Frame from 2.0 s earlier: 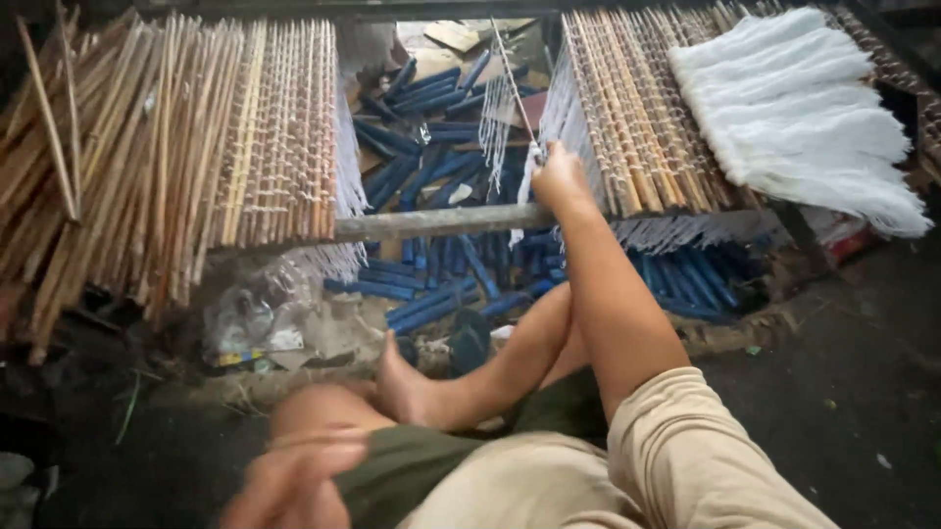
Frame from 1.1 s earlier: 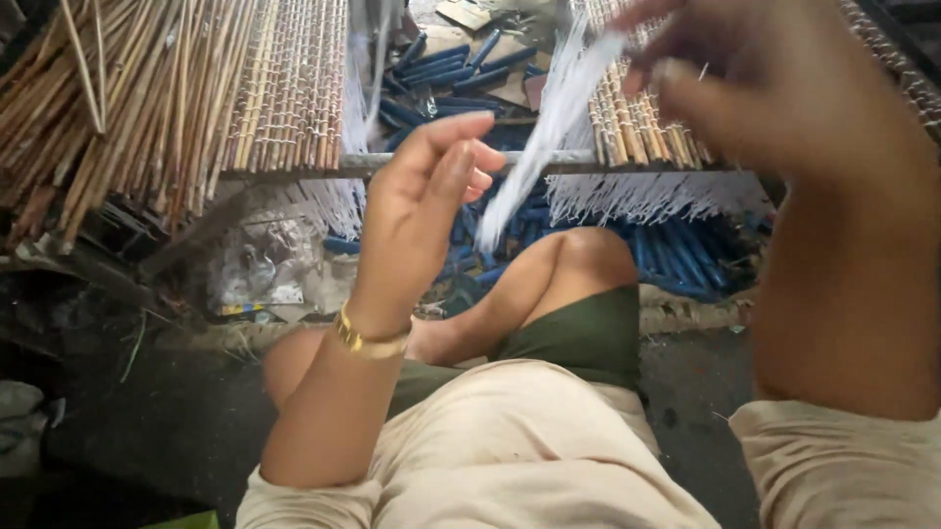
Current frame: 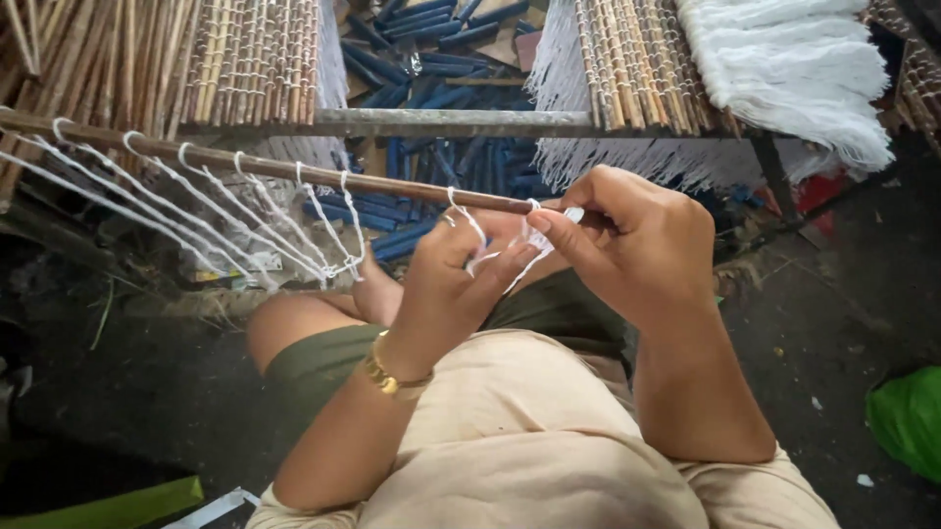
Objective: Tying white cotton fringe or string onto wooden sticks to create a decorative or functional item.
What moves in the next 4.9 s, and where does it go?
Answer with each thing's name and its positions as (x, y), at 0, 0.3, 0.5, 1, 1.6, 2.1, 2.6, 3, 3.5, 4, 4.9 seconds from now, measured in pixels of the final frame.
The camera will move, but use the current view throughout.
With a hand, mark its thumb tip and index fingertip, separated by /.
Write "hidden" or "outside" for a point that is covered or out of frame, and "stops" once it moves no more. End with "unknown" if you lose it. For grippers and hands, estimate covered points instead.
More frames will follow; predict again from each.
dark wooden stick with string loops: (287, 170) (298, 164) (307, 168) (300, 176) (302, 153) (295, 155) (234, 119) (278, 48) (239, 53) (273, 30) (275, 110)
thin bunch of white strings: (532, 253) (522, 242) (510, 251) (516, 242) (521, 242) (517, 243) (504, 237) (502, 220) (493, 198) (534, 154) (520, 229)
left hand: (529, 246)/(532, 230) (501, 227)/(498, 202) (452, 219)/(469, 209) (490, 221)/(525, 219) (485, 214)/(502, 215) (424, 206)/(440, 197) (359, 184)/(384, 186) (363, 205)/(396, 248) (406, 258)/(393, 287) (505, 169)/(522, 141) (462, 183)/(484, 193)
right hand: (537, 212)/(574, 220) (551, 206)/(565, 218) (568, 210)/(562, 216) (555, 224)/(548, 217) (547, 208)/(559, 210) (577, 205)/(547, 192) (560, 187)/(508, 165) (600, 117)/(554, 102) (561, 94)/(496, 81) (567, 110)/(550, 102) (569, 190)/(562, 176)

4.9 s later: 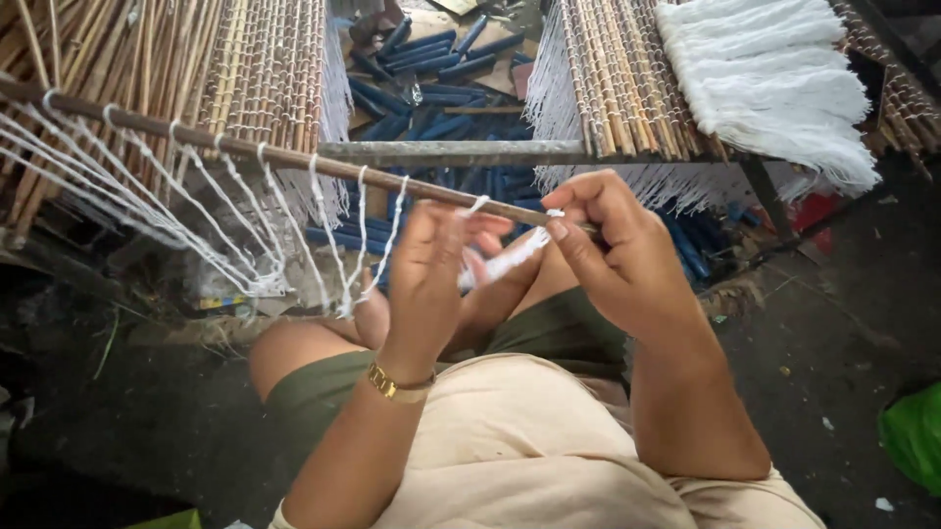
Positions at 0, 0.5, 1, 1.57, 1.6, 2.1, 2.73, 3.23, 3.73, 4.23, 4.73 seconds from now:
dark wooden stick with string loops: (279, 154) (266, 182) (218, 215) (259, 209) (267, 210) (271, 184) (282, 129) (340, 80) (368, 56) (384, 42) (322, 49)
thin bunch of white strings: (512, 257) (519, 258) (523, 278) (556, 307) stops
left hand: (455, 216)/(476, 224) (488, 237)/(494, 206) (383, 208)/(399, 205) (440, 225)/(451, 222) (449, 228)/(460, 224) (491, 259)/(495, 258) (462, 223)/(482, 239) (425, 284)/(443, 303) (441, 306)/(449, 314) (445, 304)/(451, 310) (450, 299)/(457, 304)
right hand: (557, 221)/(550, 207) (564, 228)/(532, 205) (619, 267)/(618, 265) (620, 226)/(619, 210) (611, 211)/(602, 194) (549, 241)/(512, 219) (584, 224)/(538, 194) outside unknown

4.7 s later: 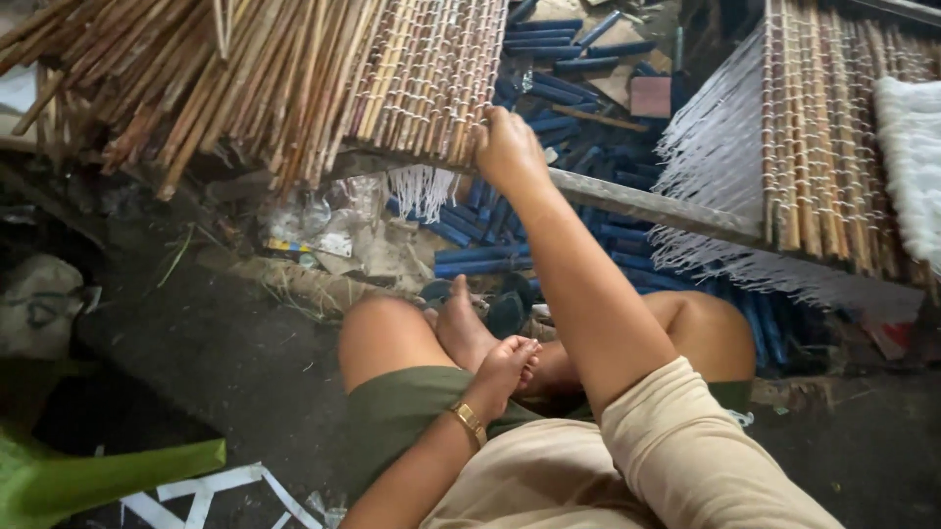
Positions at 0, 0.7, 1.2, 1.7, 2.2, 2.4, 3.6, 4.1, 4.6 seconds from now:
thin bunch of white strings: (740, 419) (740, 419) (721, 415) outside hidden hidden (456, 245) (398, 261) hidden
stick packed with white cotton strings: (915, 162) (915, 162) (915, 162) (915, 162) outside outside hidden (658, 403) (704, 419)
left hand: (535, 340)/(539, 346) (524, 340)/(525, 340) (590, 398)/(590, 398) (763, 436)/(771, 408) (734, 437)/(729, 436) (741, 427)/(735, 430) (439, 228)/(441, 221) (390, 252)/(401, 240) (493, 300)/(479, 277)
right hand: (480, 128)/(486, 113) (758, 387)/(753, 372) (738, 410)/(732, 402) (798, 443)/(803, 431) (936, 264)/outside (922, 267)/(937, 230) unknown

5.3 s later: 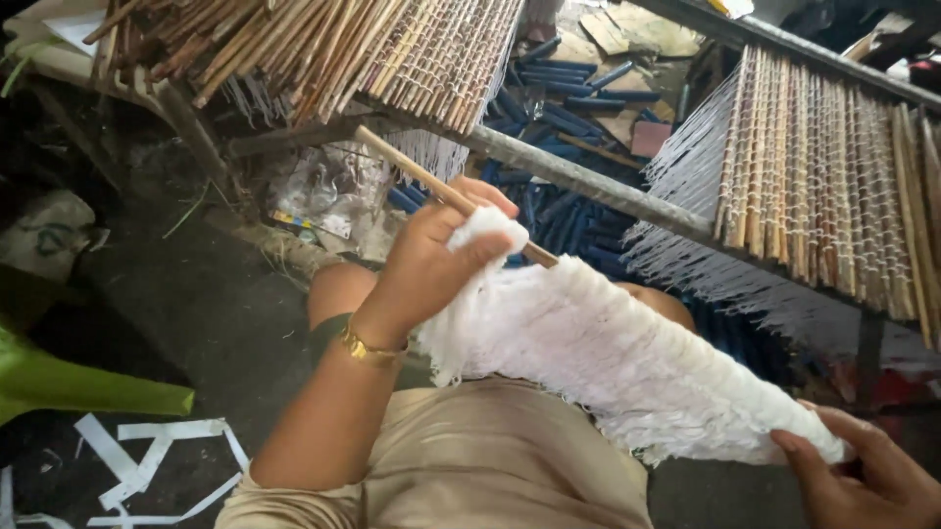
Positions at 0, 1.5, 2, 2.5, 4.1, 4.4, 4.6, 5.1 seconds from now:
stick packed with white cotton strings: (640, 353) hidden outside hidden hidden hidden hidden hidden
thick bunch of white strings: (470, 279) hidden (280, 210) (322, 276) (396, 322) (397, 314) (443, 255) (272, 195)

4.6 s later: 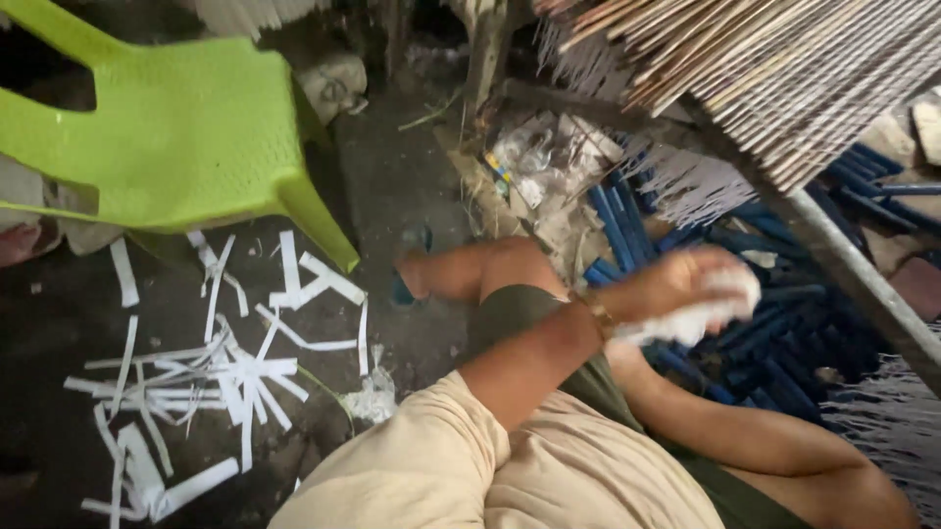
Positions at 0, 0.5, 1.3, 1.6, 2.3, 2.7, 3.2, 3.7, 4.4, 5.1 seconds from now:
thick bunch of white strings: (698, 309) (604, 177) (673, 215) (717, 210) (870, 485) (896, 508) outside outside (886, 526) outside
light wooden stick: hidden (765, 390) (788, 376) (815, 387) (840, 342) outside (910, 375) (903, 357) (904, 383) (920, 368)
left hand: (735, 300)/(744, 277) (623, 120)/(624, 113) (697, 177)/(689, 151) (731, 202)/(719, 141) (834, 260)/(860, 272) (855, 321)/(885, 338) (937, 481)/(920, 470) (940, 476)/(937, 479) (904, 404)/(898, 402) (920, 439)/(903, 435)
right hand: (732, 270)/(707, 262) (647, 269)/(621, 290) (588, 345)/(616, 328) (610, 331)/(625, 331) outside outside outside outside outside outside

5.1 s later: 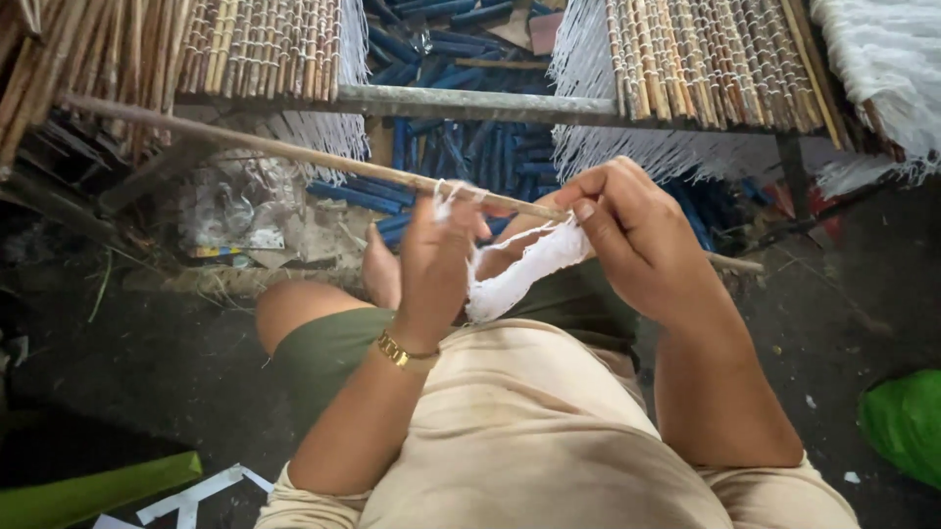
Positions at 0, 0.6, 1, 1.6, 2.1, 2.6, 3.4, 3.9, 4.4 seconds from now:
thick bunch of white strings: (537, 262) (536, 257) (548, 257) (517, 255) (570, 235) (595, 208) (549, 237) (555, 239) (528, 258)
light wooden stick: (419, 182) (412, 192) (468, 188) (475, 179) (515, 160) (517, 102) (364, 164) (338, 149) (335, 151)
left hand: (481, 213)/(487, 213) (512, 231)/(517, 230) (462, 209)/(449, 209) (303, 177)/(318, 164) (313, 177)/(331, 175) (434, 216)/(444, 226) (528, 220)/(540, 216) (579, 250)/(549, 219) (483, 201)/(492, 196)
right hand: (582, 201)/(568, 216) (564, 221)/(562, 211) (573, 214)/(554, 194) (559, 206)/(556, 192) (613, 177)/(612, 160) (634, 133)/(632, 113) (599, 205)/(579, 193) (586, 198)/(561, 202) (566, 213)/(563, 206)

